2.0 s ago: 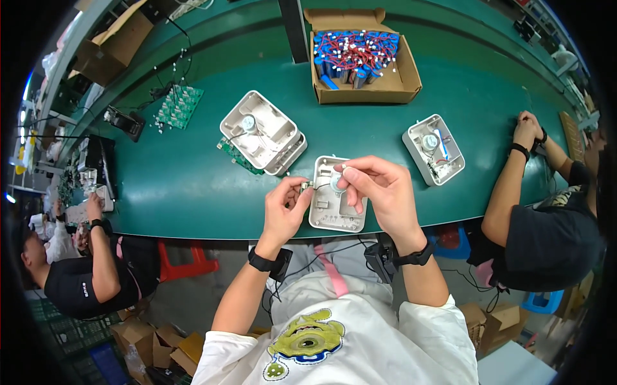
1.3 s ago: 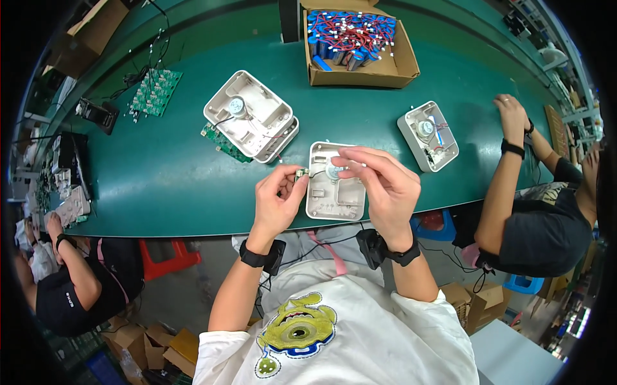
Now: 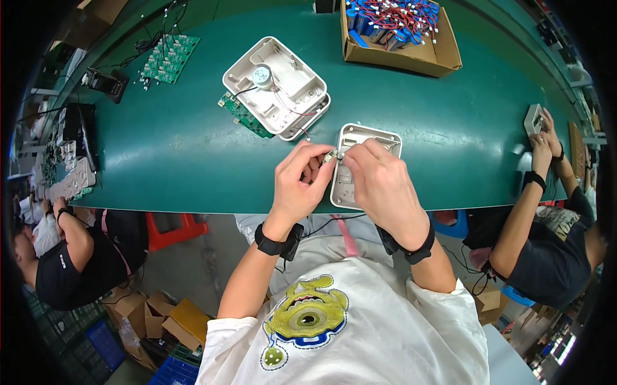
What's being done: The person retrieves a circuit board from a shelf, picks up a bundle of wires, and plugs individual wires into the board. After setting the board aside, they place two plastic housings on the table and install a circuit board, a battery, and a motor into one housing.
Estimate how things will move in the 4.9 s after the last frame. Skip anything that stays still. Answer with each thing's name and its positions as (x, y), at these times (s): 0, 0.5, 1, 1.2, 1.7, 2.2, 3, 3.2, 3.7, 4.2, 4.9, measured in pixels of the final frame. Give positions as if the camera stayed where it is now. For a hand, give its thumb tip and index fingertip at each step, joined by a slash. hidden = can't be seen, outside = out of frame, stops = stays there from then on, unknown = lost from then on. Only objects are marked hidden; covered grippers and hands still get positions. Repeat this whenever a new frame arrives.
blue battery with red wire: hidden hidden hidden hidden hidden hidden hidden hidden (426, 48) (435, 50) (395, 164)
right hand: (353, 163)/(351, 160) (349, 161)/(349, 158) (353, 158)/(353, 153) (349, 158)/(349, 154) (348, 156)/(349, 153) (369, 133)/(370, 130) (404, 43)/(408, 39) (408, 49)/(413, 46) (430, 38)/(430, 35) (459, 32)/(456, 35) (397, 148)/(388, 145)

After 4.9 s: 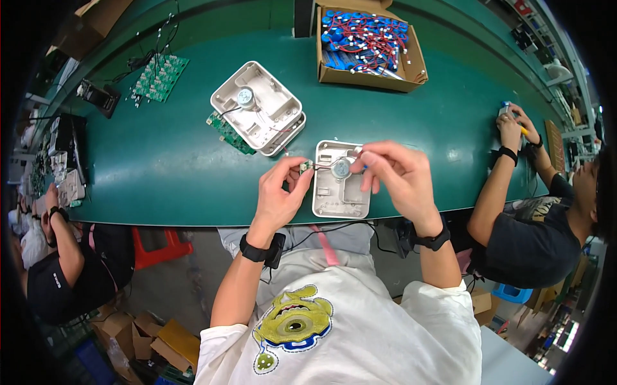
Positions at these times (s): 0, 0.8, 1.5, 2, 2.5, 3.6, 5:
small green circuit board: (306, 167) (313, 169) (317, 167) (308, 169) (308, 165) (313, 190) (330, 205)
blue battery with red wire: (364, 170) (354, 159) (360, 162) (352, 184) (350, 184) (347, 153) (352, 161)
left hand: (310, 173)/(305, 164) (312, 176)/(315, 159) (312, 175)/(317, 158) (308, 174)/(312, 157) (313, 170)/(315, 156) (322, 180)/(311, 178) (333, 200)/(334, 196)
right hand: (365, 156)/(357, 154) (322, 177)/(323, 171) (326, 173)/(324, 172) (358, 171)/(363, 154) (349, 202)/(352, 177) (337, 156)/(336, 143) (330, 226)/(376, 168)

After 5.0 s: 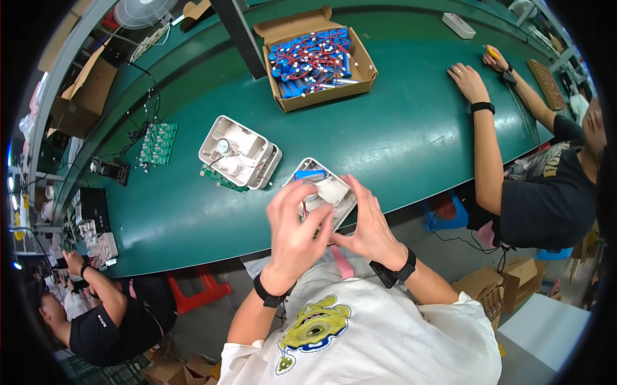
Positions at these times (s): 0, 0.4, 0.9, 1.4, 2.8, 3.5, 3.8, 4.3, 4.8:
white plastic housing with motor: (322, 194) (315, 192) (312, 195) (318, 198) (330, 206) (333, 206) (336, 207) (360, 167) (463, 76)
small green circuit board: (316, 218) hidden hidden hidden (324, 218) (324, 217) (329, 217) hidden hidden
small green circuit board: (215, 177) (215, 177) (215, 177) (215, 177) (215, 177) (215, 177) (215, 177) (215, 177) (232, 179)
left hand: (319, 213)/(317, 209) (341, 201)/(342, 194) (332, 194)/(335, 188) (333, 197)/(337, 192) (327, 204)/(331, 199) (325, 205)/(332, 198) (320, 203)/(335, 196) (206, 214)/(202, 201) (229, 161)/(214, 152)
right hand: (330, 237)/(353, 174) (327, 235)/(351, 172) (327, 234)/(348, 172) (326, 235)/(347, 173) (332, 239)/(345, 173) (333, 238)/(344, 173) (334, 237)/(345, 176) (372, 201)/(391, 154) (314, 184)/(309, 155)

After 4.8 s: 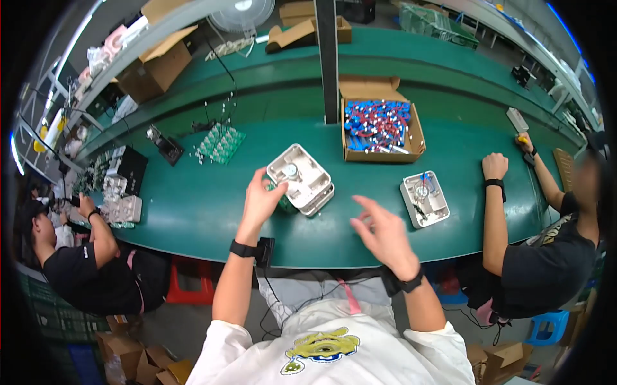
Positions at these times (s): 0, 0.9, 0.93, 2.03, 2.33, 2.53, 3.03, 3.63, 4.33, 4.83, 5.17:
white plastic housing with motor: (298, 175) (356, 246) (356, 244) stops
small green circuit board: (281, 199) (332, 239) (331, 239) (327, 244) (327, 243) (328, 242) (328, 240) (328, 238) (332, 237) stops
left hand: (286, 183)/(273, 171) (343, 244)/(339, 217) (342, 244)/(338, 218) (329, 244)/(327, 236) (329, 244)/(327, 237) (330, 244)/(329, 236) (331, 244)/(329, 236) (331, 243)/(330, 235) (332, 242)/(333, 231) stops
right hand: (355, 223)/(359, 199) (386, 222)/(389, 212) (386, 223)/(391, 213) (362, 264)/(352, 264) (354, 247)/(349, 250) (356, 233)/(346, 236) (357, 236)/(346, 238) (379, 221)/(376, 218) (343, 239)/(348, 242) (343, 239)/(346, 242) (346, 235)/(350, 237)

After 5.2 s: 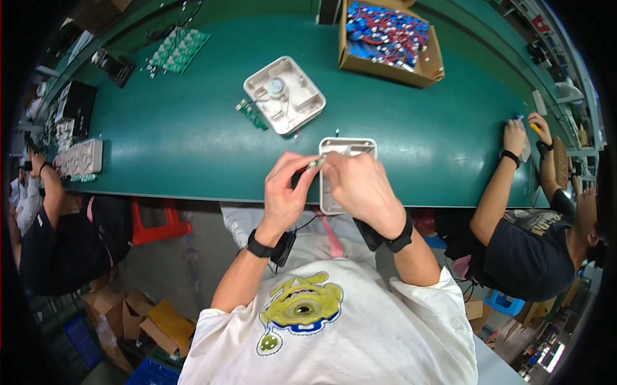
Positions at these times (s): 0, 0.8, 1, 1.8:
blue battery with red wire: hidden (395, 51) (395, 55) (363, 163)
right hand: (334, 164)/(338, 166) (392, 41)/(390, 33) (427, 37)/(417, 27) (370, 144)/(362, 129)

